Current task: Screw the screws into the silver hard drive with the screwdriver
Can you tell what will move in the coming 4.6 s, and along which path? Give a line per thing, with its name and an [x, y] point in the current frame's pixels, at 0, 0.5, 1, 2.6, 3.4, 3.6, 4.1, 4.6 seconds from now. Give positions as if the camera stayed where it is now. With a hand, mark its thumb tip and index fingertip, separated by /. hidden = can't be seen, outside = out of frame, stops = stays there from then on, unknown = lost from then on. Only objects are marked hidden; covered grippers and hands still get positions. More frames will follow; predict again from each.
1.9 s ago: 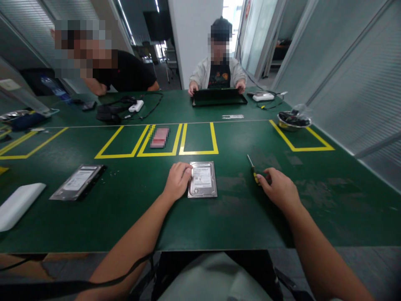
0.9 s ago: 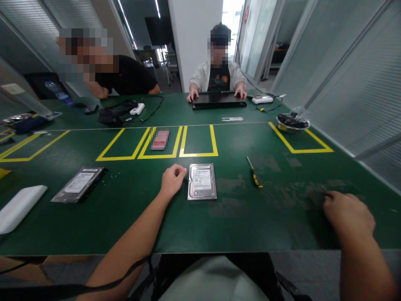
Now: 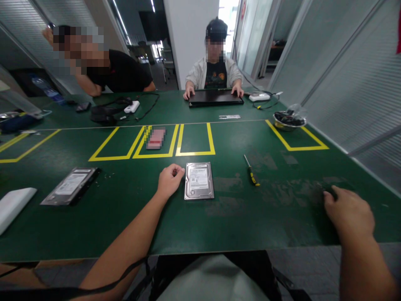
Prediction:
right hand: [326, 189]/[332, 188] [323, 186]/[324, 190] [323, 187]/[325, 193] [206, 175]/[206, 174] [210, 176]/[208, 178] stops

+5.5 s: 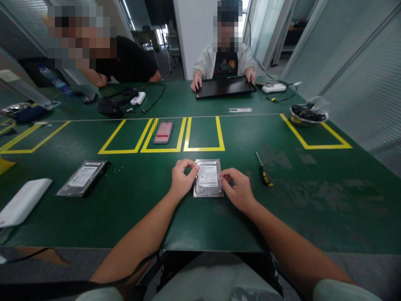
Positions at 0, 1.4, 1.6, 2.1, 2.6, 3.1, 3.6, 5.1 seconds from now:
left hand: [197, 166]/[196, 169] [213, 185]/[215, 182] [214, 185]/[216, 182] [204, 174]/[205, 176] [193, 179]/[190, 180] [195, 180]/[193, 183] [196, 182]/[194, 183] [196, 193]/[196, 195]
right hand: [223, 178]/[220, 180] [217, 183]/[219, 181] [219, 183]/[219, 182] [217, 188]/[214, 188] [215, 192]/[214, 194] [215, 191]/[214, 193] [215, 190]/[214, 192] [219, 185]/[217, 187]

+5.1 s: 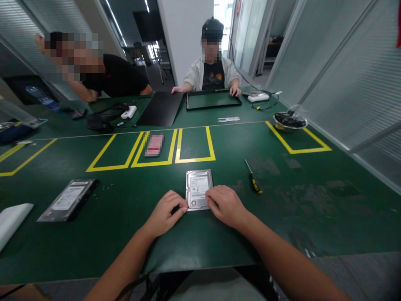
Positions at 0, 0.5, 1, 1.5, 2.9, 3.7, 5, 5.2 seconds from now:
black and yellow screwdriver: [253, 178] [253, 178] [253, 178] [253, 178] [251, 177] [256, 161] [189, 188] [189, 188]
left hand: [186, 208]/[186, 210] [185, 211]/[188, 212] [184, 212]/[186, 212] [184, 213]/[187, 212] [187, 213]/[184, 211] [190, 212]/[185, 197] [189, 211]/[187, 204] [189, 211]/[186, 205]
right hand: [208, 198]/[207, 200] [208, 198]/[206, 200] [207, 199]/[207, 201] [207, 200]/[206, 202] [247, 185]/[251, 179] [256, 163]/[257, 158] [187, 195]/[186, 184] [187, 195]/[186, 184]

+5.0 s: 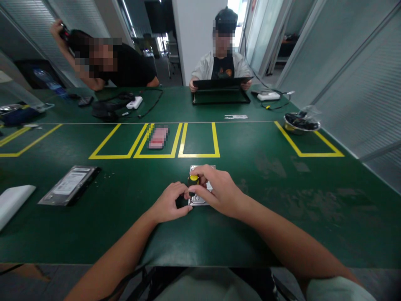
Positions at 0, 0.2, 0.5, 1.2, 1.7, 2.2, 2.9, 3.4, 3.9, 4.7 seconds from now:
black and yellow screwdriver: [193, 182] [193, 183] [193, 182] [194, 181] [192, 186] [194, 187] [190, 188] [187, 190] [189, 189] [185, 196]
right hand: [191, 189]/[191, 177] [191, 189]/[191, 178] [191, 189]/[191, 178] [192, 186]/[192, 176] [191, 193]/[189, 182] [189, 193]/[193, 188] [187, 192]/[187, 188] [190, 192]/[183, 186] [190, 189]/[185, 182] [190, 195]/[180, 193]

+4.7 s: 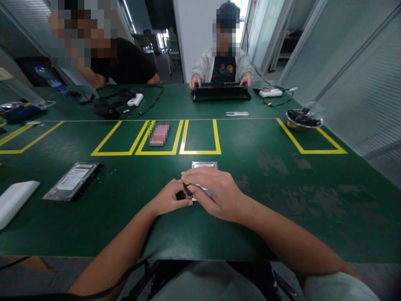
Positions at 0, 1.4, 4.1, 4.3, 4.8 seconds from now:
right hand: [192, 189]/[182, 186] [182, 197]/[176, 187] [183, 193]/[177, 188] [185, 190]/[178, 190] [188, 189]/[177, 185]

